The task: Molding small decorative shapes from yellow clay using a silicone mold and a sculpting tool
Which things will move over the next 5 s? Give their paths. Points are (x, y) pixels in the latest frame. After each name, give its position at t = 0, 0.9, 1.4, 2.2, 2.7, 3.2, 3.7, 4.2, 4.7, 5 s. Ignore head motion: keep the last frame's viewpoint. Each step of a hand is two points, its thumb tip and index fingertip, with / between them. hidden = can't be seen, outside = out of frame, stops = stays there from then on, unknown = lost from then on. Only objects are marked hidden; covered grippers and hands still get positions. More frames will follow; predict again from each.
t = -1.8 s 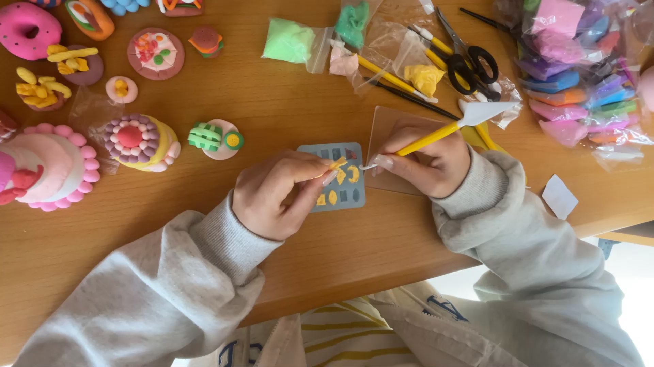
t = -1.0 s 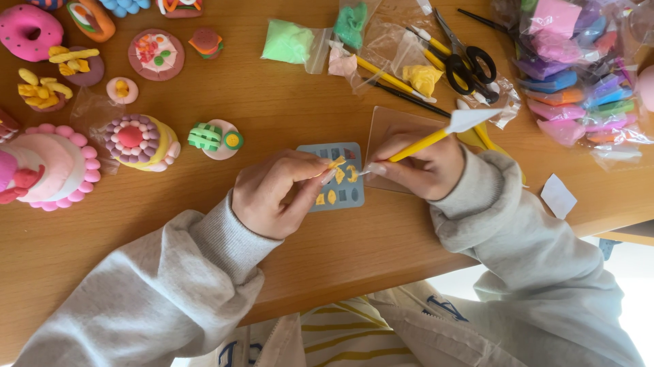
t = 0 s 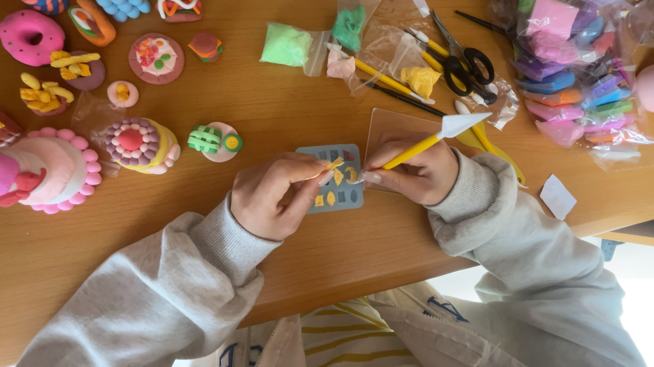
yellow sculpting tool with white blade: (419, 149) (423, 142) (420, 136) (418, 144) (418, 148) (424, 145) (410, 110) (384, 119) stops
flattened lump of yellow clay: (334, 164) (334, 165) (334, 165) (334, 164) (334, 164) (326, 164) (322, 158) (347, 171) (357, 173) (353, 190)
left hand: (322, 172)/(323, 172) (323, 172)/(325, 171) (323, 172)/(325, 169) (322, 171)/(324, 170) (322, 171)/(324, 168) (322, 167)/(327, 154) (302, 158)/(324, 139) (337, 177)/(349, 155) (358, 175)/(355, 138) (359, 188)/(349, 196)
right hand: (366, 172)/(360, 179) (370, 161)/(368, 168) (370, 157)/(367, 166) (371, 165)/(367, 176) (370, 171)/(366, 179) (372, 168)/(369, 176) (390, 139)/(404, 147) (345, 210)/(383, 182) (346, 179)/(366, 172) (346, 206)/(367, 195)

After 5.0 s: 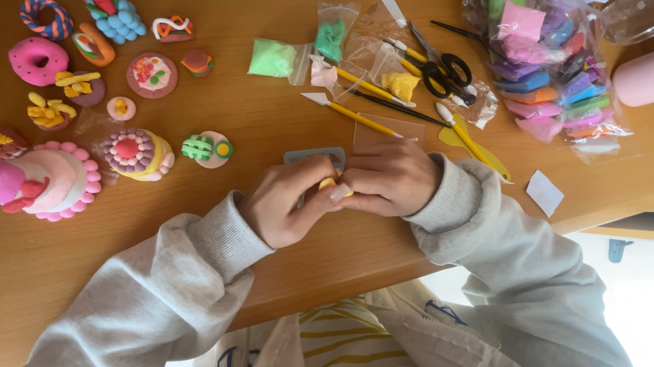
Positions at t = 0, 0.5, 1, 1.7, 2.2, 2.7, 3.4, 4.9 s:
yellow sculpting tool with white blade: (363, 120) (363, 120) (363, 120) (363, 120) (363, 120) (363, 120) (359, 120) (411, 135)
flattened lump of yellow clay: (335, 187) (336, 199) (328, 183) (332, 185) (329, 182) (322, 174) (320, 174) (316, 168)
small bit of yellow clay: hidden hidden hidden hidden (359, 125) (349, 153) (336, 192) (336, 192)
left hand: (340, 184)/(332, 193) (332, 192)/(338, 215) (321, 178)/(329, 187) (333, 188)/(331, 181) (325, 185)/(326, 184) (317, 177)/(317, 176) (315, 176)/(316, 177) (309, 169)/(316, 168)
right hand: (328, 202)/(349, 192) (335, 213)/(349, 196) (334, 180)/(342, 191) (341, 167)/(345, 187) (371, 128)/(364, 131) (342, 201)/(344, 199) (388, 140)/(395, 123) (361, 180)/(356, 169)

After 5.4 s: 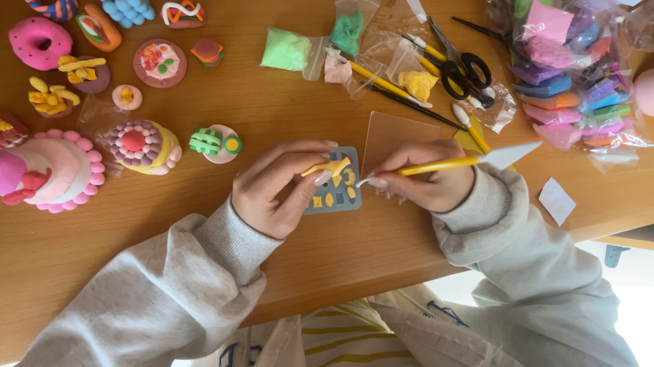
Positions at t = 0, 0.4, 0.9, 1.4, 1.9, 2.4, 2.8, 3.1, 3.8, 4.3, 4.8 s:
yellow sculpting tool with white blade: (446, 164) (431, 180) (421, 191) (429, 179) (418, 189) (419, 186) (463, 181) (410, 210) (441, 203) (402, 183) (450, 160)
flattened lump of yellow clay: (331, 167) (332, 166) (331, 166) (332, 167) (333, 166) (335, 167) (336, 169) (350, 193) (351, 200) (339, 182) (329, 174)
left hand: (322, 168)/(329, 168) (322, 169)/(329, 168) (321, 168)/(330, 168) (322, 168)/(329, 168) (323, 167)/(332, 167) (325, 169)/(333, 166) (324, 169)/(335, 168) (343, 192)/(346, 195) (343, 199)/(346, 205) (330, 180)/(334, 187) (320, 173)/(327, 179)
right hand: (375, 181)/(378, 180) (363, 187)/(368, 191) (361, 196)/(363, 201) (368, 185)/(374, 196) (361, 192)/(366, 202) (360, 186)/(364, 195) (383, 176)/(379, 180) (370, 202)/(370, 185) (392, 175)/(391, 187) (376, 187)/(372, 188) (437, 165)/(393, 158)

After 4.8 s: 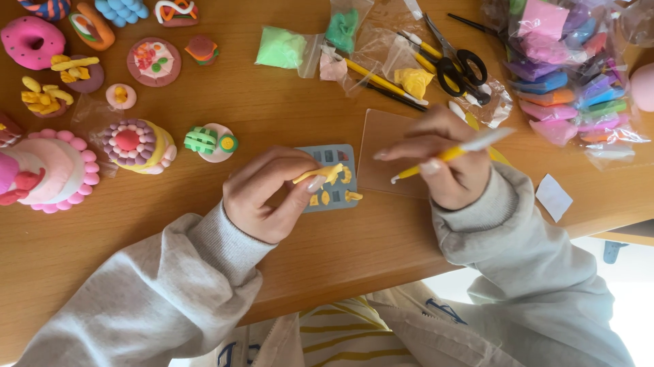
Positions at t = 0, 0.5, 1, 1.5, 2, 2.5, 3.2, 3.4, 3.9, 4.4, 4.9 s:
yellow sculpting tool with white blade: (445, 157) (424, 166) (415, 203) (377, 218) (379, 210) (454, 187) (432, 170) (430, 173) (423, 184) (421, 181) (436, 173)
small bit of yellow clay: (356, 196) (361, 200) (359, 216) (360, 221) (348, 196) stops
left hand: (316, 171)/(323, 177) (314, 172)/(320, 180) (314, 172)/(321, 180) (313, 171)/(322, 179) (314, 172)/(321, 180) (313, 170)/(322, 178) (313, 162)/(326, 149) stops
right hand: (432, 162)/(389, 155) (384, 175)/(381, 192) (384, 202)/(377, 209) (373, 219)/(364, 211) (372, 196)/(356, 197) (433, 193)/(398, 175) (405, 173)/(386, 192) (402, 174)/(384, 191) (387, 189)/(374, 200) (387, 187)/(373, 202) (407, 172)/(385, 194)

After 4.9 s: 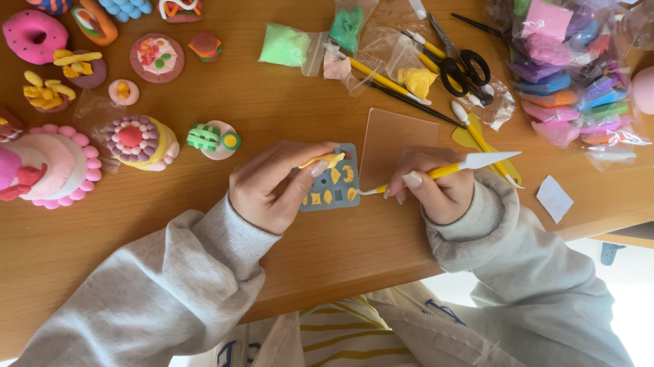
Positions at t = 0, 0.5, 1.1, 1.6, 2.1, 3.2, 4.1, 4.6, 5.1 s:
yellow sculpting tool with white blade: (439, 172) (439, 181) (427, 180) (427, 174) (424, 177) (423, 176) (424, 175) (436, 155) (423, 162)
right hand: (411, 170)/(388, 192) (405, 176)/(385, 194) (395, 179)/(379, 194) (396, 174)/(382, 197) (391, 179)/(380, 200) (391, 175)/(379, 198) (391, 174)/(379, 200) (411, 154)/(391, 186) (391, 164)/(379, 191)

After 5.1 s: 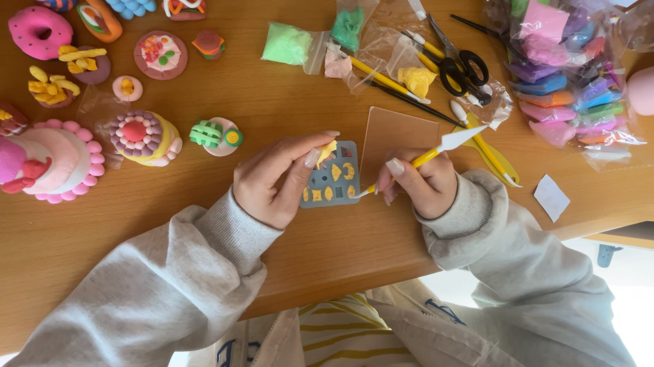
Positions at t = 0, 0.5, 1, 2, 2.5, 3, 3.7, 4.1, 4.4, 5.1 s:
yellow sculpting tool with white blade: (423, 159) (424, 162) (424, 156) (427, 161) (433, 169) (429, 167) (430, 169) (432, 171) (428, 168) (484, 129)
flattened lump of yellow clay: (325, 152) (317, 144) (314, 153) (307, 141) (307, 141) (306, 141) (305, 141) (308, 143) (308, 144) (311, 157)
left hand: (313, 151)/(330, 134) (300, 147)/(318, 128) (308, 153)/(325, 135) (313, 154)/(315, 120) (313, 153)/(317, 121) (313, 154)/(317, 122) (312, 155)/(316, 121) (312, 154)/(319, 121) (314, 152)/(325, 119) (318, 157)/(321, 139)
right hand: (391, 160)/(379, 187) (394, 161)/(381, 189) (397, 155)/(385, 185) (398, 159)/(382, 186) (404, 164)/(387, 192) (402, 160)/(386, 189) (404, 165)/(387, 194) (405, 167)/(388, 196) (401, 165)/(385, 192) (461, 126)/(441, 128)

